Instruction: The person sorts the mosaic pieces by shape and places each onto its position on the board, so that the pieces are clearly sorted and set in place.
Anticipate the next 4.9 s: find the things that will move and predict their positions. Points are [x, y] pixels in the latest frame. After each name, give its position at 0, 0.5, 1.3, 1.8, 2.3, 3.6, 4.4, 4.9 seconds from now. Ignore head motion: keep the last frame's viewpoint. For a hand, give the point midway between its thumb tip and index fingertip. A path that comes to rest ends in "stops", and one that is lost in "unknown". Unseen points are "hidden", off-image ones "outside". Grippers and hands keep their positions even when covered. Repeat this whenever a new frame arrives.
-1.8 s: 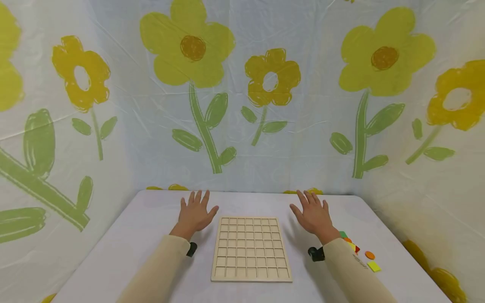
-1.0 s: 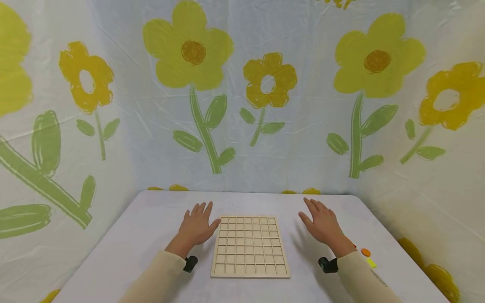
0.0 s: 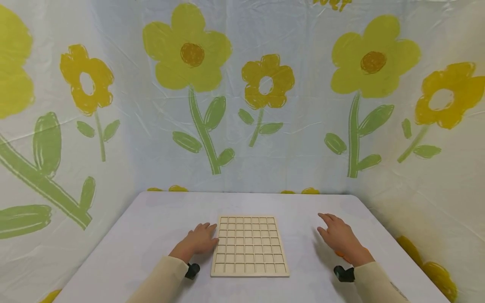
orange round mosaic piece: hidden hidden hidden [335, 241] [332, 241] [302, 233] [288, 228] [281, 227]
right hand: [321, 224] [329, 232] [334, 243] [336, 248] [334, 249] [300, 238] [286, 233] [279, 232]

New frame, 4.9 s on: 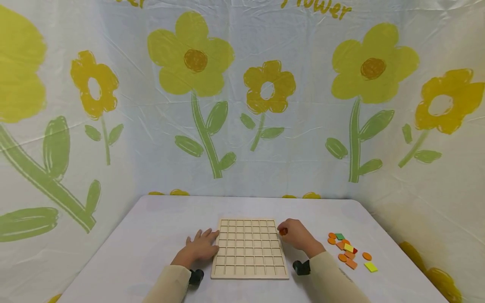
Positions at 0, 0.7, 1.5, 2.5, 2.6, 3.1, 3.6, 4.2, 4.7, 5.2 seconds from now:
orange round mosaic piece: [283, 231] [276, 232] [274, 234] stops
right hand: [281, 236] [275, 237] [274, 239] [295, 239] [298, 239] [315, 239] [326, 240] [332, 243] [331, 243] [324, 242]

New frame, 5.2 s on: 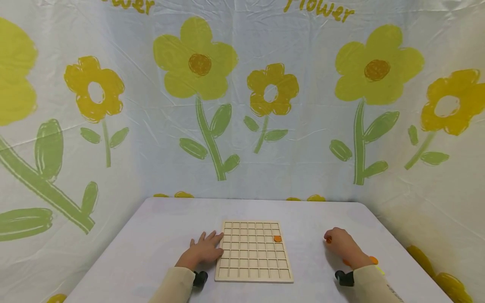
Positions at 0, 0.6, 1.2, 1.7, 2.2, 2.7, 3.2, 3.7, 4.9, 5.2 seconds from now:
orange round mosaic piece: [329, 240] [316, 237] [303, 236] [290, 235] [280, 236] [274, 237] [270, 238] stops
right hand: [328, 245] [314, 243] [301, 241] [289, 239] [279, 240] [273, 241] [270, 242] [268, 242] [276, 240] [285, 239]

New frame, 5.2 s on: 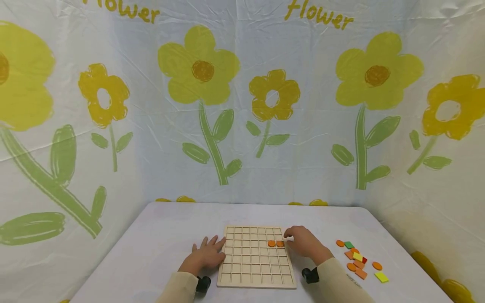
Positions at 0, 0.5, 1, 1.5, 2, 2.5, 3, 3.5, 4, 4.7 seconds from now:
orange round mosaic piece: [339, 243] [339, 243] [339, 243] [339, 243] [339, 243] [339, 243] [340, 242] [338, 242] [335, 241] [322, 240]
right hand: [287, 243] [302, 243] [317, 243] [329, 244] [336, 244] [340, 245] [341, 248] [339, 248] [335, 246] [320, 244]

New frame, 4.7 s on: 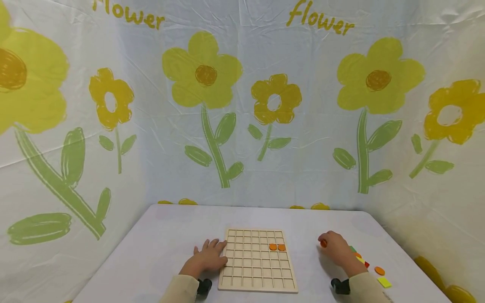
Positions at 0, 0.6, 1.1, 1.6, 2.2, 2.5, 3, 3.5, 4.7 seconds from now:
orange round mosaic piece: [324, 243] [309, 242] [298, 242] [286, 241] [275, 242] [271, 244] [266, 244] stops
right hand: [322, 248] [307, 247] [297, 247] [284, 245] [274, 245] [269, 247] [264, 249] [264, 249] [270, 248]

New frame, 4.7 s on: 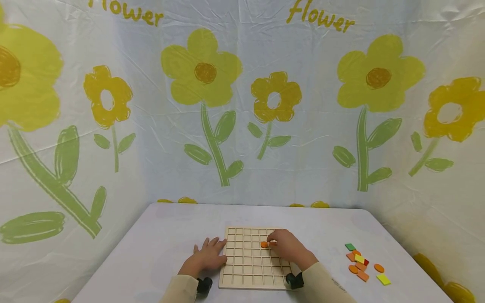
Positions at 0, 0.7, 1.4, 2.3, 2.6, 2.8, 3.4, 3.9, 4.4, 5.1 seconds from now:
orange round mosaic piece: [353, 268] [353, 268] hidden hidden hidden hidden hidden [355, 270] [352, 269] [323, 256]
right hand: [270, 246] [288, 251] [309, 258] [333, 269] [338, 272] [340, 273] [348, 275] [354, 274] [350, 272] [319, 262]

